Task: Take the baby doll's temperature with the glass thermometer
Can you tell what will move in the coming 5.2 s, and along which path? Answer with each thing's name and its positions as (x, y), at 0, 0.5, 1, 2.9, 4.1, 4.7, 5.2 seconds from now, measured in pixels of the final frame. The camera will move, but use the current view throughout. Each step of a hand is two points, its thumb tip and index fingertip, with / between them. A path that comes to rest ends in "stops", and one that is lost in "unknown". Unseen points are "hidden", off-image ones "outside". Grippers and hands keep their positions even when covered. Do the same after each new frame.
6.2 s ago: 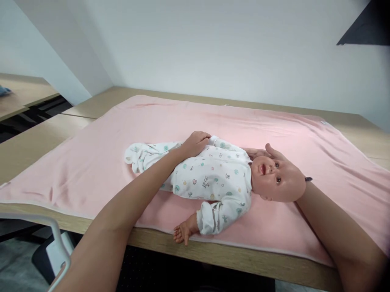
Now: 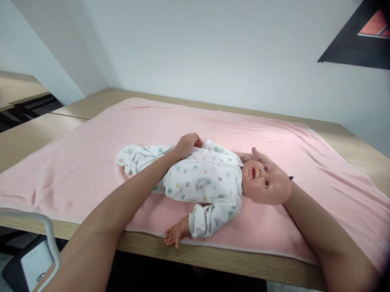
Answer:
glass thermometer with blue end: hidden hidden hidden hidden hidden (220, 107) (228, 104)
white patterned baby shirt: (206, 178) (206, 178) (206, 178) (205, 188) (205, 193) stops

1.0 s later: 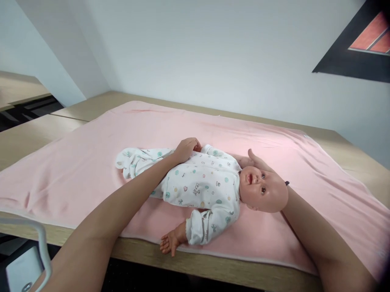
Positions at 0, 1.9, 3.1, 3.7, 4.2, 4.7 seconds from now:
white patterned baby shirt: (203, 183) (203, 194) (203, 200) stops

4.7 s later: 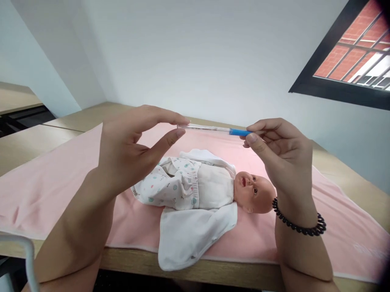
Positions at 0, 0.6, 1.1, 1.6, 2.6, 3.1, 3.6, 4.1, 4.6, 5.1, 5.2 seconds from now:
glass thermometer with blue end: (218, 129) (247, 141) (325, 122) (242, 159) (241, 165) stops
white patterned baby shirt: (202, 204) (202, 204) (202, 204) (201, 202) (201, 194) stops
left hand: (181, 132)/(189, 127) (144, 101)/(153, 95) (181, 136)/(179, 135) (184, 156)/(188, 145) (171, 215)/(175, 213) unknown
right hand: (249, 137)/(248, 130) (259, 137)/(264, 137) (287, 128)/(279, 131) (248, 162)/(252, 162) (248, 239)/(227, 220) unknown

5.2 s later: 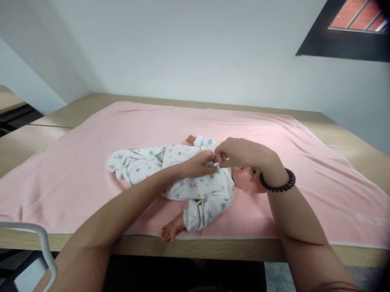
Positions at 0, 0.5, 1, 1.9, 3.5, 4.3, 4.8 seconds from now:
left hand: (216, 169)/(218, 168) (220, 172)/(219, 171) (219, 173)/(220, 168) (201, 163)/(201, 169) (198, 166)/(196, 173) (196, 168)/(196, 171) (188, 169)/(179, 169)
right hand: (225, 163)/(228, 162) (223, 166)/(226, 166) (225, 167)/(223, 169) (212, 165)/(209, 163) (209, 168)/(221, 167) (210, 163)/(218, 168) (214, 164)/(224, 167)

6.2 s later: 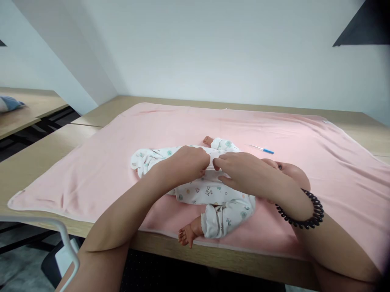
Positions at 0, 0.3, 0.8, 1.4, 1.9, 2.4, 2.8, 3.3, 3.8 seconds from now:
left hand: (197, 169)/(195, 174) (198, 169)/(198, 176) (194, 171)/(194, 174) (196, 171)/(196, 171) (198, 171)/(196, 172) (191, 172)/(185, 170) (195, 166)/(191, 166) (192, 165)/(188, 166) (189, 170)/(184, 168)
right hand: (224, 173)/(223, 175) (222, 181)/(219, 186) (223, 185)/(209, 180) (223, 188)/(208, 178) (225, 189)/(206, 179) (230, 186)/(212, 172) (248, 170)/(251, 171) (256, 168)/(264, 169) (251, 166)/(254, 169)

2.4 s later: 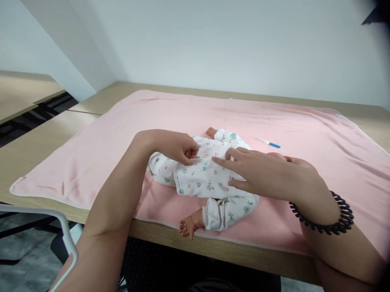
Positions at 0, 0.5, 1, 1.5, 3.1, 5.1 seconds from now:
left hand: (193, 163)/(187, 161) (198, 157)/(193, 157) (195, 156)/(190, 157) (191, 161)/(185, 159) (182, 162)/(177, 157) (183, 145)/(180, 145)
right hand: (234, 179)/(215, 164) (254, 163)/(256, 165) (263, 162)/(272, 163) (257, 159)/(261, 162) (261, 154)/(267, 159) unknown

